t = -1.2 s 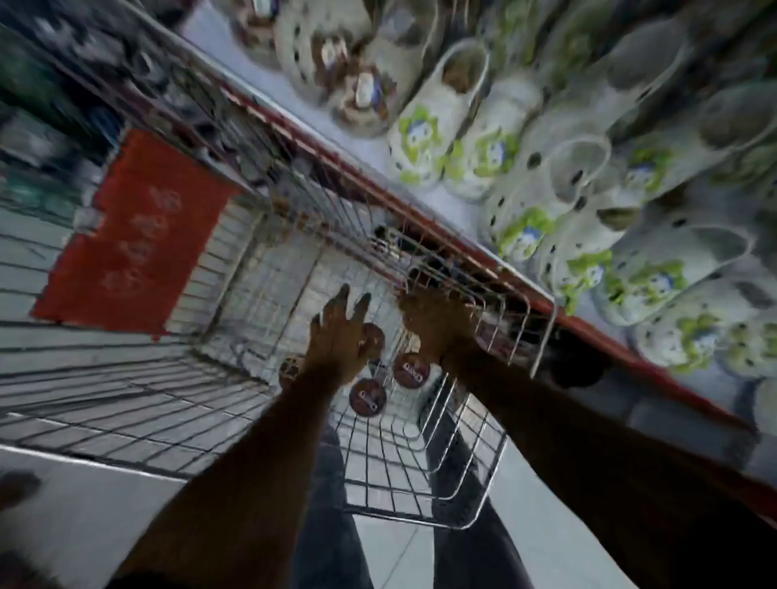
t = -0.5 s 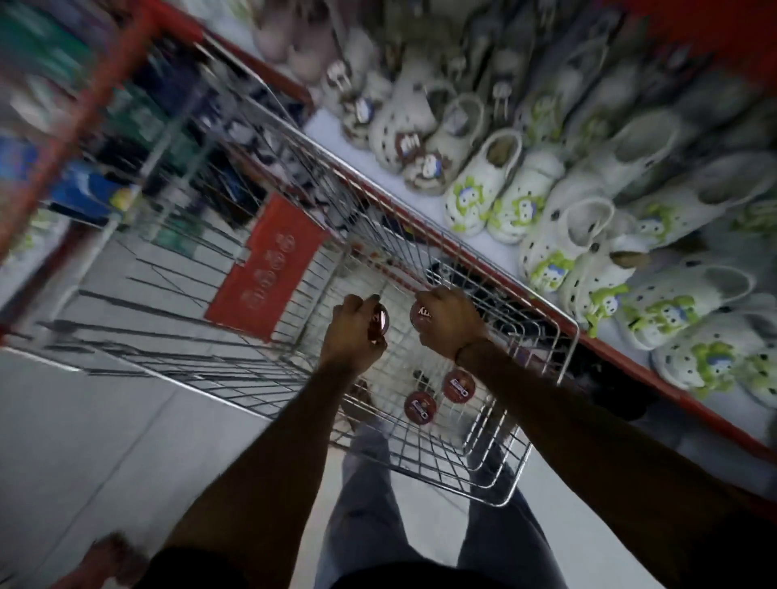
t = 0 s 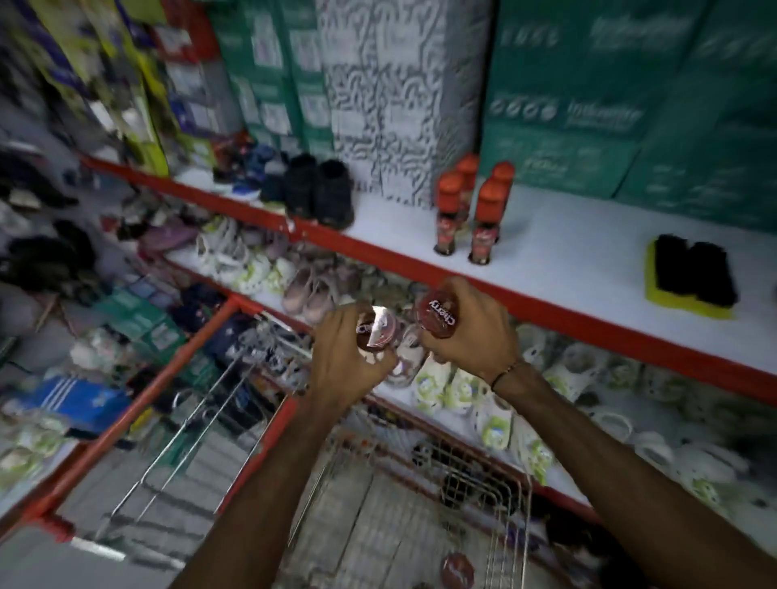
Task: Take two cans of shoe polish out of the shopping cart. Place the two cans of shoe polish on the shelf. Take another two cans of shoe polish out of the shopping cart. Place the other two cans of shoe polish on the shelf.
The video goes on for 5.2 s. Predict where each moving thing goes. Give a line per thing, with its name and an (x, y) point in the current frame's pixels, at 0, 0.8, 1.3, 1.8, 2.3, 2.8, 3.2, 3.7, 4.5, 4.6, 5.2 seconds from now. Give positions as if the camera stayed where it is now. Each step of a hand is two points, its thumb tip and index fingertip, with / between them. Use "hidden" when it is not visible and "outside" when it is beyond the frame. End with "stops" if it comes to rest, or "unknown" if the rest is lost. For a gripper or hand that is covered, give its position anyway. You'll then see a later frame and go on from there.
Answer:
round dark red shoe polish tin: (376, 328) (564, 245) (571, 232) (560, 234) stops
round dark red shoe polish tin: (439, 312) (591, 256) (602, 240) stops
round dark red shoe polish tin: outside outside outside outside (406, 554) (386, 505) (370, 352) (561, 263) (565, 257) (564, 258) (556, 262)
round dark red shoe polish tin: (458, 571) (458, 571) (458, 571) (458, 571) (443, 534) (426, 491) (426, 346) (616, 277) (603, 264) (602, 267) (598, 272)
left hand: (386, 353)/(369, 317) (569, 251)/(569, 244) (567, 243)/(580, 231) (440, 383)/(443, 371) outside/(424, 586) (397, 530)/(377, 496) (387, 376)/(364, 337) (558, 292)/(547, 267) (556, 245)/(569, 227) (557, 240)/(578, 226) (558, 249)/(572, 231)
right hand: (418, 335)/(437, 295) (594, 257)/(596, 256) (603, 240)/(613, 211) (465, 409)/(462, 394) (445, 557)/(439, 540) (429, 516)/(426, 473) (413, 372)/(424, 330) (598, 296)/(627, 279) (609, 257)/(611, 231) (612, 251)/(607, 228) (606, 263)/(594, 239)

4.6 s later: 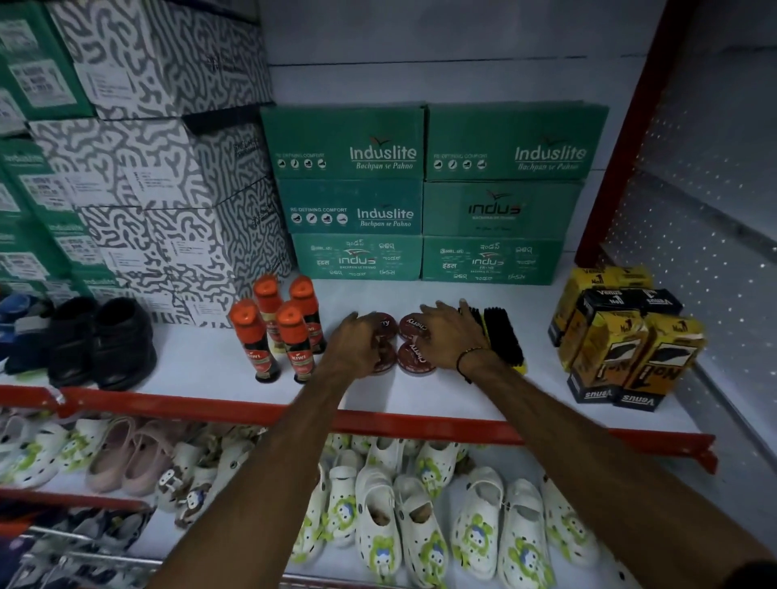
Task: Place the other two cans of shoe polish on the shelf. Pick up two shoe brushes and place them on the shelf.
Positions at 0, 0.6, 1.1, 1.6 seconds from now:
left hand: (370, 343)/(386, 323) (375, 348)/(385, 326) (459, 359)/(451, 323) (475, 373)/(472, 333)
right hand: (418, 341)/(411, 318) (419, 351)/(405, 329) (484, 339)/(476, 309) (516, 372)/(497, 338)

